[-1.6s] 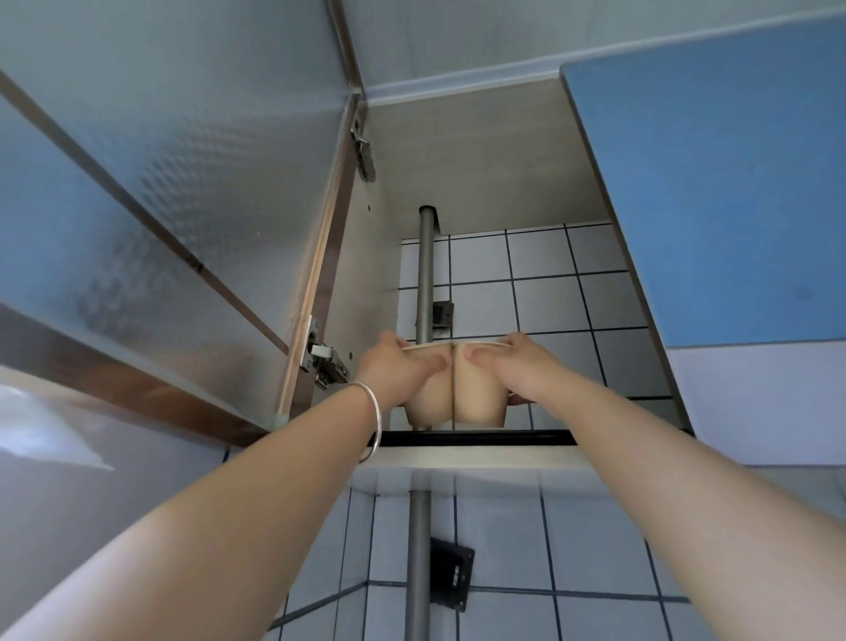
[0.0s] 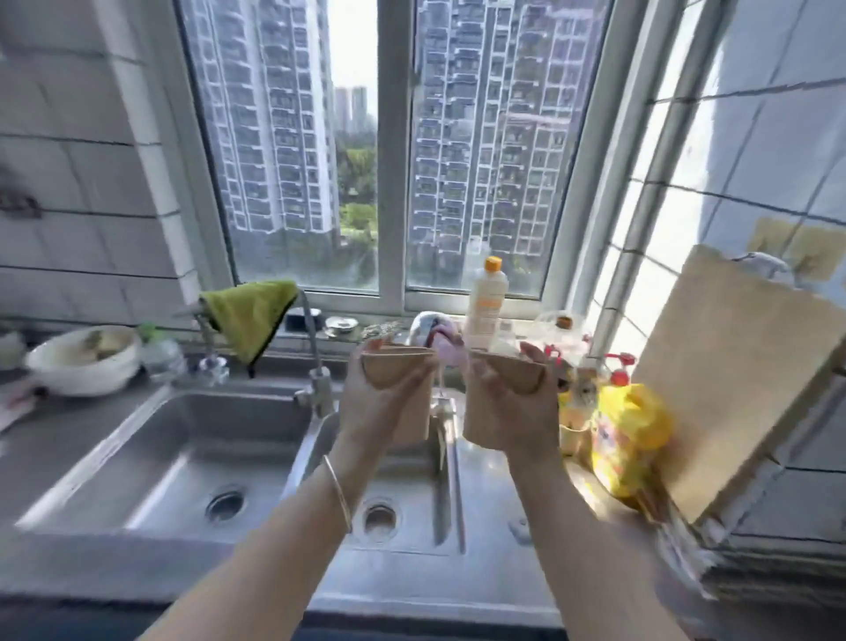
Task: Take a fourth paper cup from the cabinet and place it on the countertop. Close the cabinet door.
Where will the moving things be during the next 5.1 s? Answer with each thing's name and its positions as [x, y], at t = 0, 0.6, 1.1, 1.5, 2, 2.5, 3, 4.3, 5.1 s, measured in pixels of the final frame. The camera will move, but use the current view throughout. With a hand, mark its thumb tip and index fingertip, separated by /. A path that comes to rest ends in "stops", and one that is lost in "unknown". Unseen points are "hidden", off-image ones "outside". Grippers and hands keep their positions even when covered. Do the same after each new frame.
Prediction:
brown paper cup: [399, 394] outside outside outside outside outside outside outside hidden
brown paper cup: [500, 398] outside outside outside outside outside outside outside hidden
left hand: [449, 361]/[400, 335] outside outside outside outside outside outside outside [526, 491]/[528, 473]
right hand: [463, 368]/[510, 343] outside outside outside outside outside outside outside [560, 514]/[583, 513]

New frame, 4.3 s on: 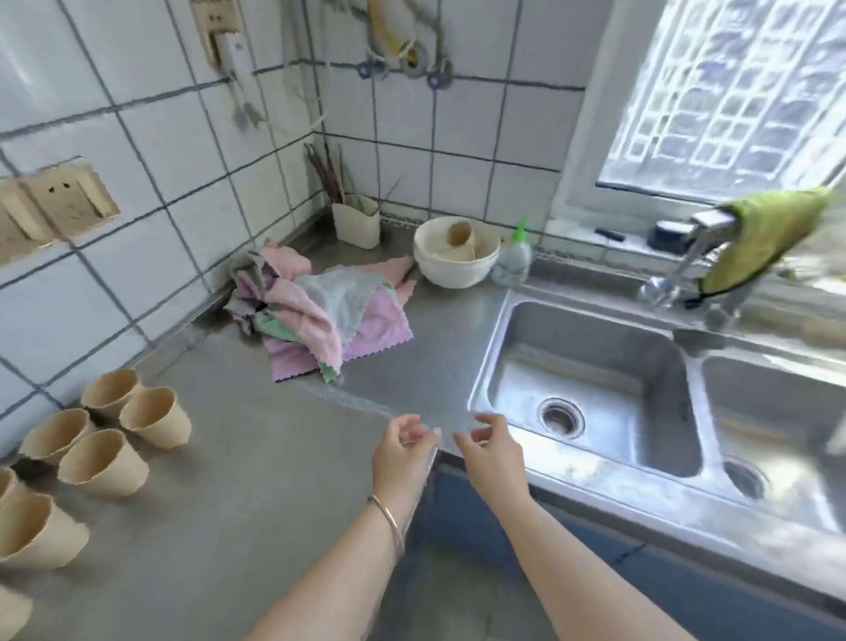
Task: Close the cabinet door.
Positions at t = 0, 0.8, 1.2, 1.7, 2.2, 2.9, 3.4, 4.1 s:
left hand: [436, 430]/[423, 419] outside unknown
right hand: [456, 428]/[470, 415] outside unknown

